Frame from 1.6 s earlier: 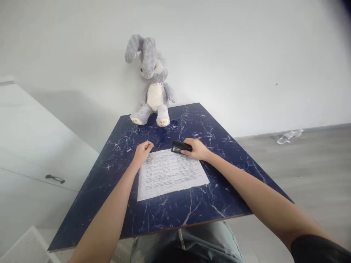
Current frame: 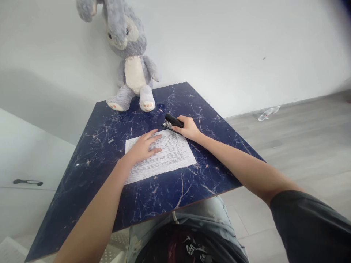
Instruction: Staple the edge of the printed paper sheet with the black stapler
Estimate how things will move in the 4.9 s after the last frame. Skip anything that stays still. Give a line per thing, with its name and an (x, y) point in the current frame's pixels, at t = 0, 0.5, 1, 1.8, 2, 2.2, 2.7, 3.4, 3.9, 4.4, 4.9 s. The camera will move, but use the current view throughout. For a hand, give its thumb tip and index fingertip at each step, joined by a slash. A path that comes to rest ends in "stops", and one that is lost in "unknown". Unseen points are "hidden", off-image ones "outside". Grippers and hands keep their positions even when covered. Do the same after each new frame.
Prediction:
printed paper sheet: (161, 156) (157, 155) (149, 135) (152, 124) (161, 121) (161, 128) (189, 133) (184, 148) (158, 135) stops
black stapler: (174, 123) (179, 117) (183, 115) hidden hidden hidden hidden hidden hidden hidden hidden
left hand: (161, 149)/(163, 137) (154, 140)/(155, 132) (130, 127)/(131, 125) (139, 127)/(136, 125) (148, 137)/(150, 126) (154, 142)/(157, 133) (151, 130)/(166, 136) (155, 133)/(160, 129) (129, 125)/(133, 125) (129, 126)/(127, 138) (126, 125)/(124, 139)
right hand: (172, 127)/(178, 126) (178, 120)/(182, 122) (180, 119)/(185, 121) (172, 123)/(168, 116) (179, 121)/(175, 110) (179, 122)/(173, 112) (185, 120)/(191, 124) (191, 121)/(179, 119) (184, 109)/(175, 114) (178, 117)/(179, 114) (179, 115)/(180, 115)

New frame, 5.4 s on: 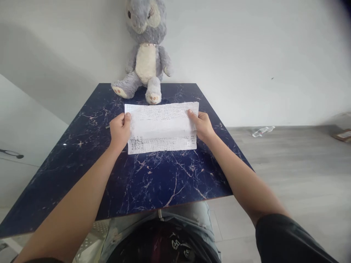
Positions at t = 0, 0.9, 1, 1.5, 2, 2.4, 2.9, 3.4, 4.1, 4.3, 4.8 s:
printed paper sheet: (162, 128) (164, 125) (159, 125) (138, 151) (140, 167) (140, 168) (150, 176) (165, 118) (150, 155) (151, 155) (155, 147)
black stapler: hidden hidden hidden (183, 122) (183, 122) (183, 122) (183, 122) (183, 122) (183, 122) (184, 121) (189, 111)
left hand: (131, 114)/(125, 127) (135, 117)/(133, 114) (130, 115)/(129, 114) unknown
right hand: (188, 111)/(187, 118) (192, 112)/(190, 116) (180, 126)/(177, 130) (151, 165)/(147, 166) (157, 159)/(150, 157) (170, 135)/(168, 136) (165, 146)/(166, 141) (193, 108)/(195, 100) (187, 120)/(188, 123) (186, 120)/(189, 112) (192, 116)/(192, 111)

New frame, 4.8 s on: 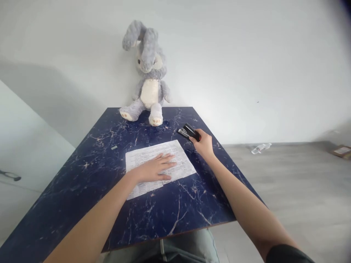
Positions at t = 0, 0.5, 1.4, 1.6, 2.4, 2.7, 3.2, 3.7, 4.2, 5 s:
black stapler: (189, 133) (167, 155) (170, 159) (170, 160) (196, 141) (196, 151) (198, 141) (167, 158) (168, 159) (169, 145)
left hand: (174, 179)/(180, 166) (145, 141)/(154, 145) (154, 141)/(160, 149) (154, 142)/(160, 149) (152, 149)/(154, 149) (151, 150)/(154, 150) (162, 156)/(164, 150) (151, 143)/(155, 145) (144, 138)/(153, 145) (152, 143)/(153, 145)
right hand: (192, 138)/(192, 133) (171, 154)/(169, 151) (180, 160)/(172, 155) (182, 160)/(173, 155) (195, 145)/(198, 143) (196, 156)/(195, 153) (198, 143)/(197, 140) (167, 162)/(164, 153) (177, 162)/(168, 151) (177, 150)/(168, 143)

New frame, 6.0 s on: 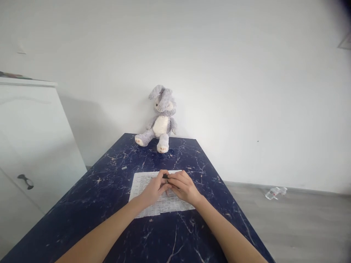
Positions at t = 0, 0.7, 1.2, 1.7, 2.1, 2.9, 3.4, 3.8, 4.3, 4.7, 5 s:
black stapler: (167, 179) (171, 182) (171, 182) (171, 182) (171, 182) (171, 182) (171, 182) (171, 182) (169, 182) (175, 179) (192, 171)
small strip of staples: (124, 168) (114, 160) (143, 166) (154, 173) (154, 178) (155, 178) (155, 177) (151, 175) hidden hidden hidden
left hand: (171, 182)/(170, 177) (126, 164)/(122, 157) (144, 162)/(142, 161) (156, 176)/(156, 172) (157, 180)/(160, 177) (158, 181)/(161, 178) (158, 182)/(161, 179) (155, 181)/(156, 179) (160, 182)/(163, 176) (162, 178)/(163, 172) (161, 178)/(161, 175)
right hand: (171, 184)/(167, 181) (198, 169)/(199, 171) (199, 166)/(198, 164) (186, 171)/(184, 170) (186, 173)/(183, 172) (185, 175)/(183, 174) (185, 175)/(182, 174) (185, 175)/(182, 174) (170, 185)/(170, 180) (176, 181)/(176, 176) (192, 173)/(194, 172)

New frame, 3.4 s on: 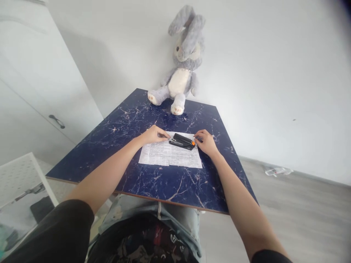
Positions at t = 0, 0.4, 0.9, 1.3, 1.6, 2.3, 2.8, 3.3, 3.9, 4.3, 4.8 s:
black stapler: (182, 142) (182, 142) (180, 142) (186, 140) (205, 136) (204, 145) (195, 145) (192, 144) (206, 143) (176, 140) (175, 143)
left hand: (168, 140)/(171, 138) (165, 139)/(166, 138) (170, 141)/(174, 136) (172, 138)/(174, 133) (171, 138)/(171, 136) (175, 143)/(180, 138) (179, 160)/(188, 154) (175, 133)/(174, 141) (176, 143)/(178, 141) (166, 120)/(173, 128) (161, 116)/(171, 128)
right hand: (196, 139)/(193, 138) (196, 139)/(193, 138) (180, 145)/(180, 141) (186, 142)/(186, 138) (204, 138)/(206, 137) (205, 149)/(202, 147) (195, 148)/(192, 144) (179, 142)/(177, 138) (206, 145)/(207, 143) (176, 145)/(177, 139) (182, 150)/(177, 141)

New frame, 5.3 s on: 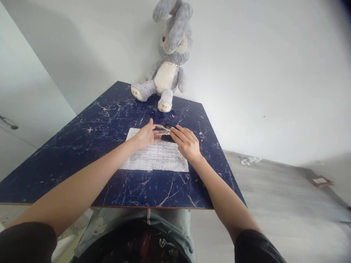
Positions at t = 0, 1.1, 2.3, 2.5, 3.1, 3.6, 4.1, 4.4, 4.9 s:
printed paper sheet: (155, 151) (155, 151) (155, 151) (186, 149) (183, 149) (122, 157) (143, 163) (151, 168) (151, 168)
black stapler: (169, 134) (172, 141) (183, 141) (203, 144) (199, 142) (141, 136) (161, 147) (177, 155) (177, 155)
small strip of staples: hidden hidden (154, 126) (155, 127) (156, 128) (128, 108) (152, 122) (164, 135) (167, 138)
left hand: (155, 117)/(164, 129) (172, 144)/(163, 147) (159, 125)/(158, 133) (160, 127)/(160, 132) (161, 128)/(160, 134) (132, 105)/(139, 113) (156, 122)/(153, 131) (167, 136)/(160, 143) (168, 139)/(161, 146)
right hand: (178, 139)/(167, 135) (175, 143)/(170, 144) (185, 147)/(183, 142) (204, 148)/(201, 142) (195, 144)/(191, 133) (140, 142)/(135, 135) (161, 152)/(156, 145) (167, 145)/(166, 134) (168, 139)/(170, 138)

